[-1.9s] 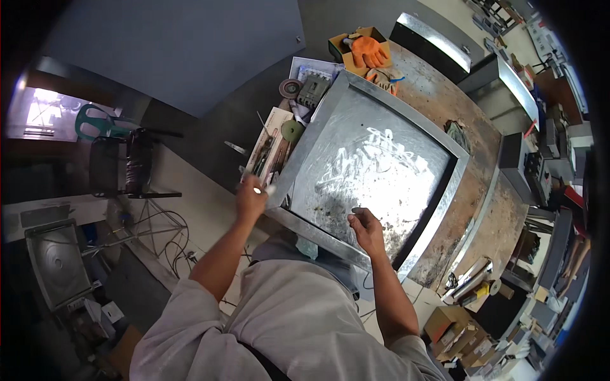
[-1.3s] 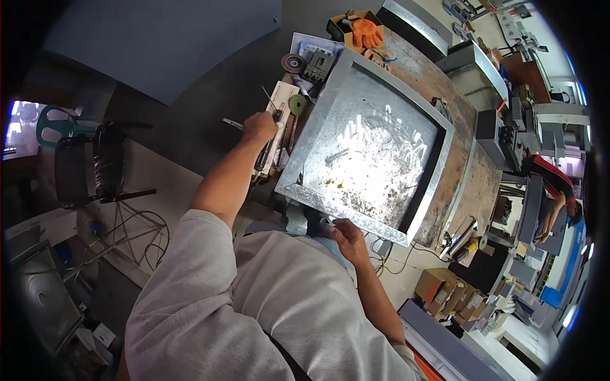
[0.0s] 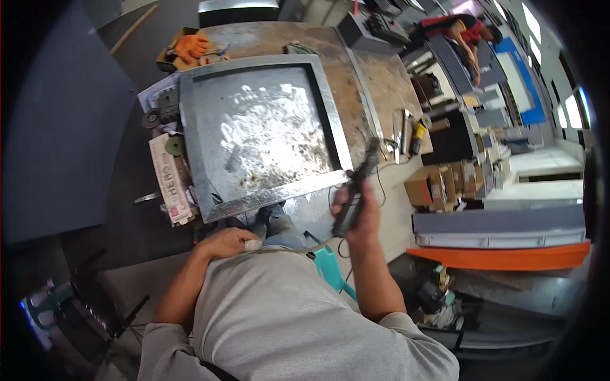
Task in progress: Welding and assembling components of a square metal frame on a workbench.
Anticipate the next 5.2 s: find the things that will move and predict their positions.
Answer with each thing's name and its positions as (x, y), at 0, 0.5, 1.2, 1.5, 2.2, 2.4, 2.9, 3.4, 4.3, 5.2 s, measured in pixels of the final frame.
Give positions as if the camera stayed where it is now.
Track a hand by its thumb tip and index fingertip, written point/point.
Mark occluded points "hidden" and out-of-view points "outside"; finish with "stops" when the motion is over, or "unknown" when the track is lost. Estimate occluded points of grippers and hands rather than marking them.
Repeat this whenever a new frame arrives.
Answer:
black welding electrode holder with rod and cable: (356, 188) (410, 225) (366, 230) (365, 227) (363, 220) (360, 217) (361, 220) (358, 219) (362, 223) (357, 215)
left hand: (256, 246)/(258, 243) (281, 246)/(273, 243) (333, 188)/(337, 154) (337, 187)/(340, 152) (337, 186)/(339, 154) (338, 187)/(339, 154) (338, 187)/(339, 155) (337, 188)/(339, 155) (307, 193)/(298, 182) (303, 187)/(301, 181)
right hand: (369, 179)/(349, 177) (406, 222)/(405, 225) (355, 233)/(358, 238) (354, 230)/(355, 233) (356, 224)/(356, 225) (353, 224)/(354, 222) (353, 226)/(354, 228) (351, 225)/(351, 226) (353, 227)/(352, 231) (351, 220)/(350, 223)

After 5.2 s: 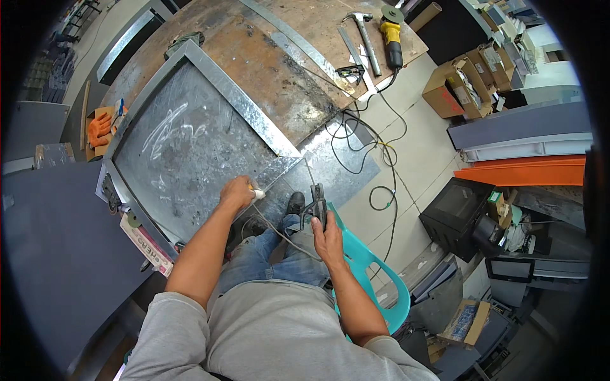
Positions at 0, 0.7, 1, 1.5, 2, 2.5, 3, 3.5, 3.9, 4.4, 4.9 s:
black welding electrode holder with rod and cable: (319, 211) (319, 211) (322, 214) (317, 212) (351, 193) (342, 144) (352, 148) (349, 152) (342, 151) stops
right hand: (315, 218)/(322, 216) (314, 219)/(320, 217) (322, 215)/(316, 219) (309, 220)/(318, 208) (342, 199)/(354, 190) (337, 151)/(347, 149) (348, 147)/(345, 151) (352, 151)/(340, 157) (339, 158)/(348, 153) (338, 159)/(347, 153) (334, 164)/(342, 160)

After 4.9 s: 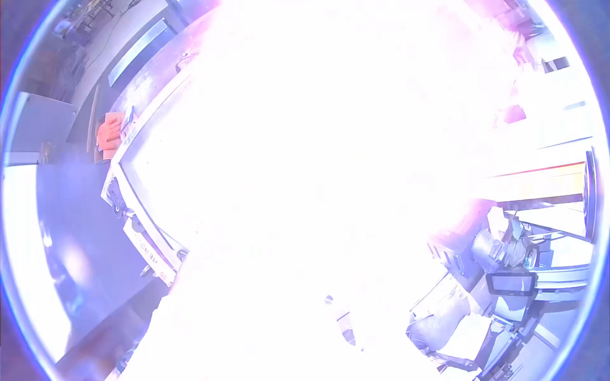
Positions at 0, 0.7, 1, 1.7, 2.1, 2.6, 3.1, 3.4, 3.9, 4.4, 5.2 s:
black welding electrode holder with rod and cable: (343, 169) (340, 169) (350, 179) (345, 173) (342, 170) (345, 199) (320, 227) (317, 221) stops
right hand: (335, 181)/(343, 176) (336, 175)/(344, 173) (359, 173)/(343, 173) (331, 184)/(341, 183) (335, 177)/(343, 172) (341, 205)/(339, 205) (316, 236)/(322, 231) (314, 230)/(321, 223) stops

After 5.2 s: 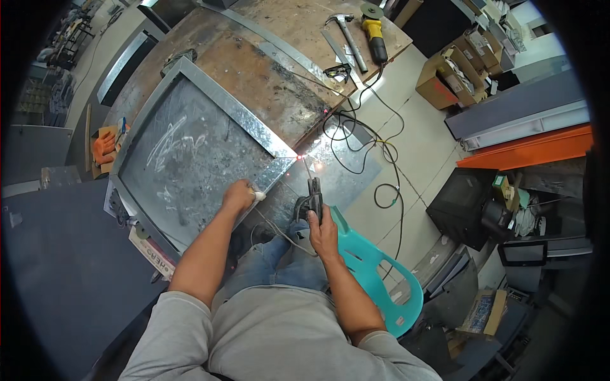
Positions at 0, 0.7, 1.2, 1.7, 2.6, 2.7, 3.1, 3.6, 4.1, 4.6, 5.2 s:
black welding electrode holder with rod and cable: (315, 203) (312, 202) (311, 202) (321, 201) (327, 196) (321, 188) (231, 214) (202, 260) (196, 240) (189, 250) (192, 257)
left hand: (253, 195)/(249, 189) (253, 195)/(248, 189) (257, 197)/(260, 191) (257, 196)/(251, 190) (251, 197)/(245, 187) (245, 197)/(239, 186) (233, 240)/(221, 238) (228, 257)/(223, 256) (205, 262)/(202, 265) (196, 264)/(198, 262) (206, 271)/(210, 267)
right hand: (312, 213)/(318, 207) (310, 212)/(316, 206) (308, 212)/(316, 203) (316, 210)/(322, 202) (320, 205)/(326, 199) (316, 200)/(320, 194) (235, 224)/(238, 215) (209, 268)/(211, 256) (199, 246)/(205, 241) (189, 258)/(200, 247) (194, 264)/(201, 255)

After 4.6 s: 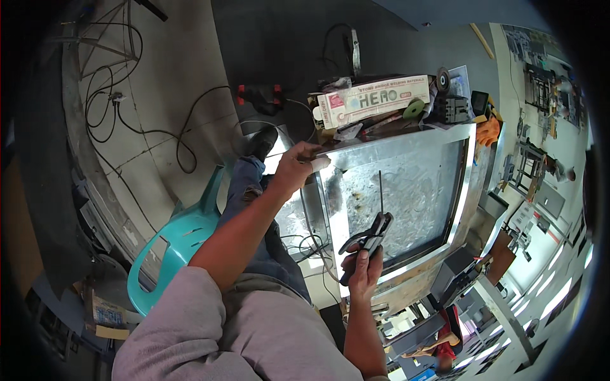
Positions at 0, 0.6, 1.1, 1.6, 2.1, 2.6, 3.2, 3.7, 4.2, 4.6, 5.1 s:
black welding electrode holder with rod and cable: (370, 241) (362, 238) (333, 222) (328, 218) (329, 217) (329, 217) (339, 219) (333, 219) (333, 216) (331, 218) (329, 218)
left hand: (328, 162)/(322, 152) (300, 145)/(299, 152) (319, 190)/(322, 191) (313, 196)/(320, 185) (314, 192)/(320, 184) (318, 187)/(321, 186) (321, 185)/(322, 185) (317, 184)/(322, 187) (316, 185)/(320, 189) (316, 184)/(322, 189) (314, 193)/(324, 186)
right hand: (368, 250)/(359, 248) (357, 248)/(353, 246) (328, 237)/(332, 230) (324, 232)/(332, 224) (324, 232)/(333, 224) (325, 232)/(332, 223) (343, 228)/(331, 224) (327, 232)/(325, 224) (324, 233)/(329, 223) (323, 234)/(340, 219) (324, 233)/(334, 219)

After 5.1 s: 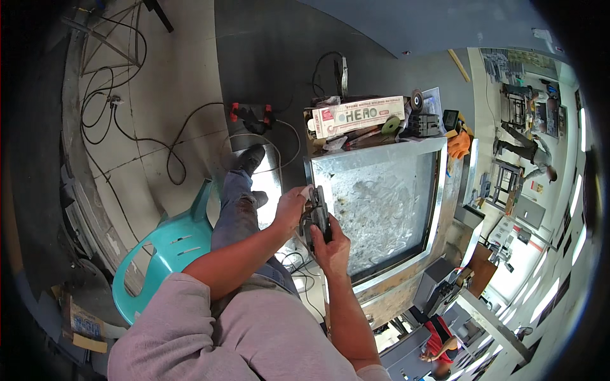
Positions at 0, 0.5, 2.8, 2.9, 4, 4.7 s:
black welding electrode holder with rod and cable: (319, 214) (320, 214) (322, 214) (322, 215) (354, 237) (382, 278)
left hand: (304, 196)/(313, 190) (308, 188)/(313, 190) (307, 186)/(313, 190) (308, 186)/(313, 191) (322, 183)/(314, 179) (289, 266)/(273, 260)
right hand: (315, 227)/(324, 215) (314, 228)/(324, 216) (313, 227)/(326, 215) (314, 227)/(326, 215) (346, 241)/(343, 245) (396, 280)/(384, 271)

